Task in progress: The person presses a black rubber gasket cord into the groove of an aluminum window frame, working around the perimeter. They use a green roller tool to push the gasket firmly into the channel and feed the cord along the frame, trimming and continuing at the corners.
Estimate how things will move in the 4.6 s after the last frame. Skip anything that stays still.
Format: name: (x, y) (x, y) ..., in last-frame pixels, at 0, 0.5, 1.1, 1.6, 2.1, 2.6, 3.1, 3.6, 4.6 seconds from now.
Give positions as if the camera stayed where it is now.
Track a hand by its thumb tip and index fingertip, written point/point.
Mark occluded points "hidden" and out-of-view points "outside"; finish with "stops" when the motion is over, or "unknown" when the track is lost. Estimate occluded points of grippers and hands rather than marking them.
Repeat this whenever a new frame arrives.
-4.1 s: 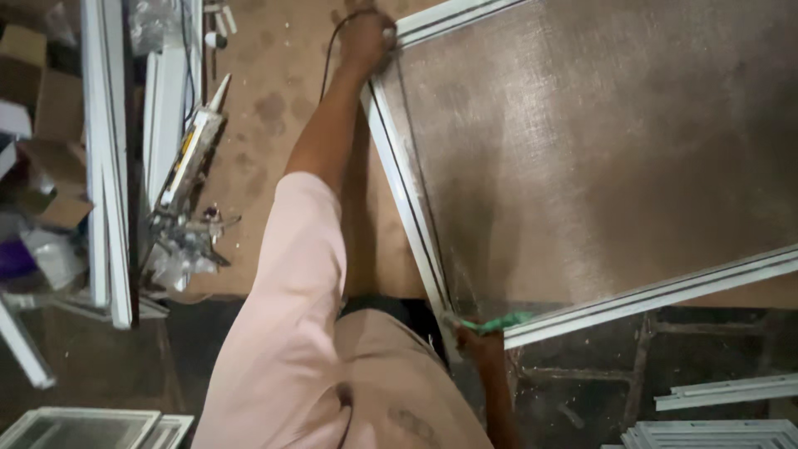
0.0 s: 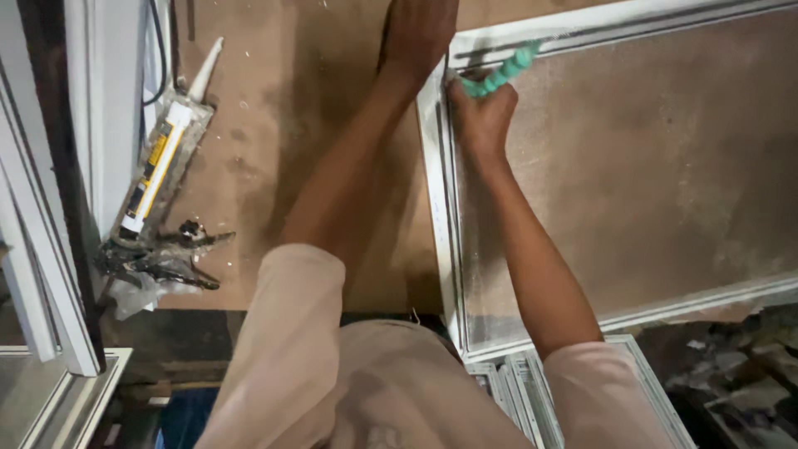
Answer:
white aluminum window frame with mesh: hidden (646, 171) (646, 171) (639, 183) (611, 181) (657, 172) (644, 183) (624, 166) (612, 159)
green Y-shaped roller tool: (495, 77) (485, 277) (410, 254) (340, 193) stops
green utility knife: hidden hidden hidden hidden hidden hidden outside outside (490, 154)
right hand: (439, 50)/(447, 59) (460, 271)/(469, 258) (408, 286)/(404, 276) (562, 338)/(571, 334) (548, 344)/(528, 344) (458, 304)/(449, 299) (481, 114)/(486, 127) outside (471, 160)/(473, 148)

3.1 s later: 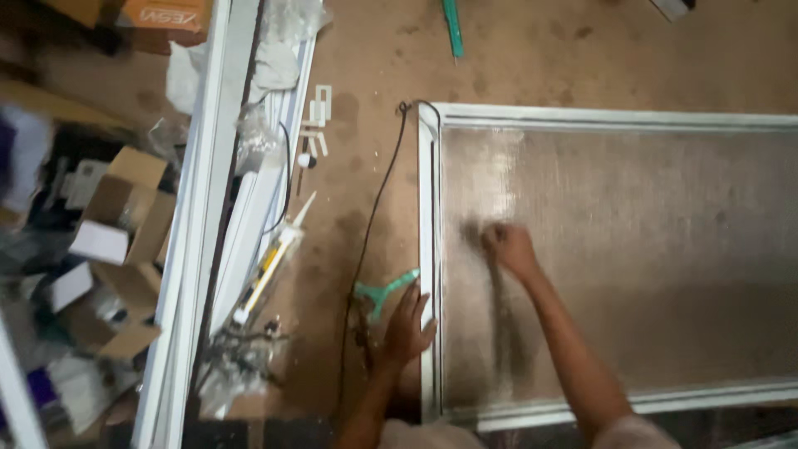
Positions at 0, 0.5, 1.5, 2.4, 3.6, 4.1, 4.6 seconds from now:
white aluminum window frame with mesh: (623, 268) (604, 259) (595, 259) stops
green utility knife: (453, 27) (448, 22) (493, 250) (471, 130) (463, 119) (462, 118) (415, 212)
black rubber gasket cord: (369, 224) (369, 224) (369, 224) (376, 203) (390, 202) (403, 174) (372, 222)
left hand: (440, 318)/(429, 289) (438, 317)/(431, 289) (467, 269)/(461, 258) (441, 107)/(449, 99) (463, 98)/(459, 99) (450, 83)/(452, 78) (440, 90)/(444, 77)
right hand: (481, 227)/(487, 238) (437, 31)/(449, 1) (481, 255)/(480, 248) (468, 138)/(469, 113) (463, 123)/(464, 112) (461, 121)/(462, 109) (424, 216)/(420, 208)

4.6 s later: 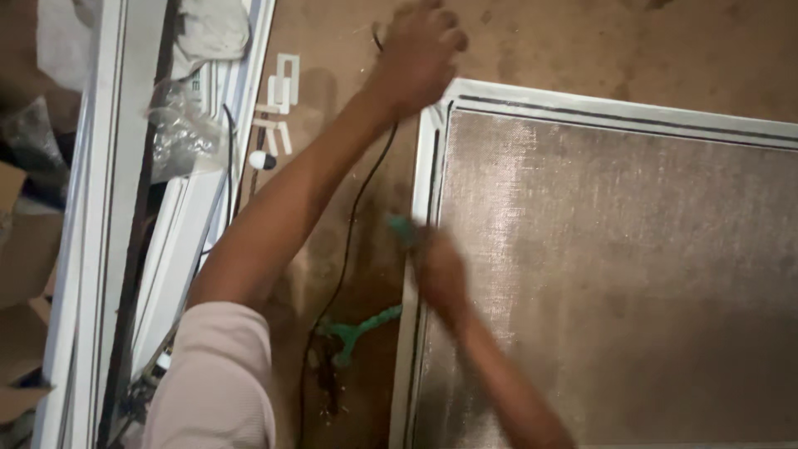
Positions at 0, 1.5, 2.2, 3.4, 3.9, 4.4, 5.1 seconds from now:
white aluminum window frame with mesh: (611, 281) (619, 278) (649, 325) (584, 406) (551, 427) (553, 436) (536, 448)
green Y-shaped roller tool: (354, 332) (384, 335) (433, 436) outside (402, 444) (393, 430) (408, 437)
green utility knife: (403, 229) (332, 305) stops
left hand: (450, 65)/(457, 46) (451, 115)/(451, 107) (443, 151)/(444, 146) (395, 356)/(392, 354) (394, 366)/(396, 367) (402, 392)/(400, 366) (394, 381)/(397, 371)
right hand: (415, 235)/(410, 223) (397, 337)/(396, 302) (433, 439)/(453, 392) outside (389, 420)/(397, 409) (382, 410)/(390, 395) (387, 402)/(383, 410)

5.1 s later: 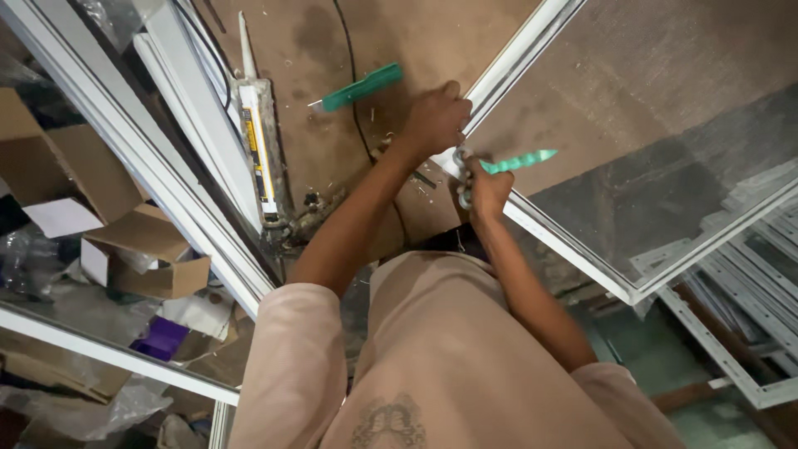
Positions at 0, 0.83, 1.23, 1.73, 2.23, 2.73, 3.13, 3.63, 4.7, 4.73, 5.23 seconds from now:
white aluminum window frame with mesh: (648, 137) (646, 105) (644, 121) (650, 117) (646, 106) (581, 74) (652, 89) (676, 115) (784, 51) (784, 55) outside
green Y-shaped roller tool: (499, 167) (508, 139) (501, 159) (507, 140) (473, 157) (481, 150) (523, 138) (512, 148) (333, 15) stops
left hand: (463, 132)/(462, 120) (462, 129)/(465, 124) (459, 131)/(464, 125) (459, 134)/(464, 127) (461, 130)/(465, 124) (460, 115)/(460, 100) (451, 124)/(440, 101) (461, 137)/(445, 116) (496, 173)/(484, 168) (498, 171)/(486, 168) (482, 95)/(468, 95)
right hand: (468, 157)/(469, 166) (477, 140)/(479, 152) (469, 160)/(471, 172) (473, 149)/(479, 161) (467, 163)/(468, 147) (465, 143)/(470, 134) (489, 120)/(493, 120) (482, 139)/(483, 150) (445, 64)/(439, 51) (467, 67)/(462, 51) (713, 241)/(710, 246)

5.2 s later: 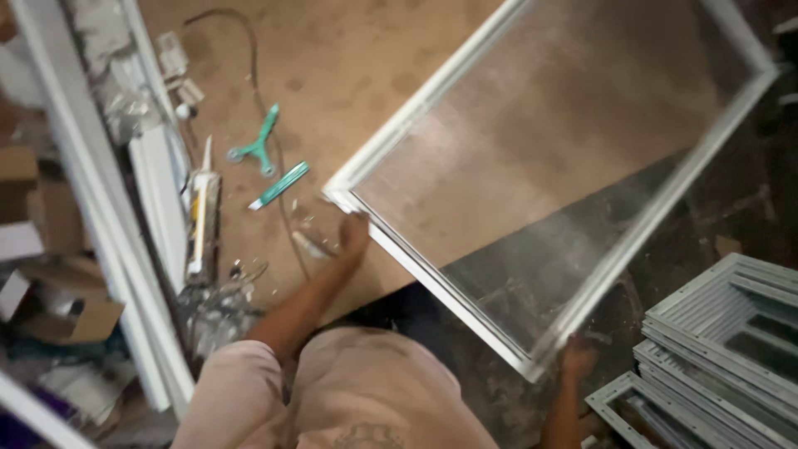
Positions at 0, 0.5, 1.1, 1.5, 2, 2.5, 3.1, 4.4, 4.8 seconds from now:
white aluminum window frame with mesh: (555, 156) (541, 107) (451, 113) (475, 102) (444, 124) stops
green utility knife: (281, 185) (281, 185) (281, 185) (281, 185) (275, 179) (317, 147) (309, 53) (289, 39) (293, 51)
left hand: (368, 207)/(361, 210) (410, 194)/(387, 191) (404, 257)/(395, 259) (327, 224)/(317, 216) (285, 182)/(283, 173) (302, 145)/(300, 132) (270, 29)/(261, 34) (263, 45)/(263, 45) (260, 42)/(259, 43)
right hand: (573, 320)/(578, 329) (525, 262)/(513, 269) (454, 248)/(448, 248) (445, 256)/(447, 260) (422, 210)/(428, 205) (326, 162)/(320, 142) (312, 62)/(313, 44) (296, 55)/(292, 33) (300, 65)/(294, 44)

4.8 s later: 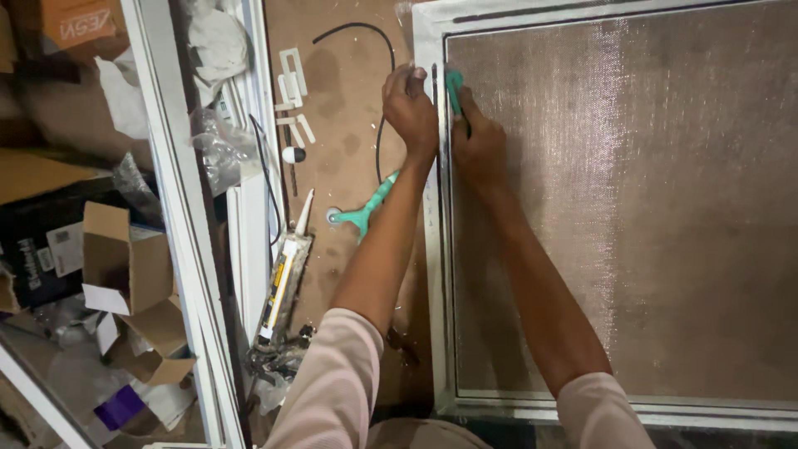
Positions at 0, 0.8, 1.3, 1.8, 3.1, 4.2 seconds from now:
green utility knife: (456, 97) (459, 176) (480, 215) (477, 216) (494, 285) (483, 250)
left hand: (417, 69)/(416, 66) (407, 58)/(409, 58) (442, 107)/(428, 111) (410, 139)/(413, 138) (425, 151)/(385, 130) (435, 175)/(422, 174)
right hand: (459, 117)/(462, 84) (465, 197)/(464, 171) (477, 227)/(486, 201) (475, 229)/(486, 202) (489, 292)/(512, 274) (481, 259)/(485, 232)

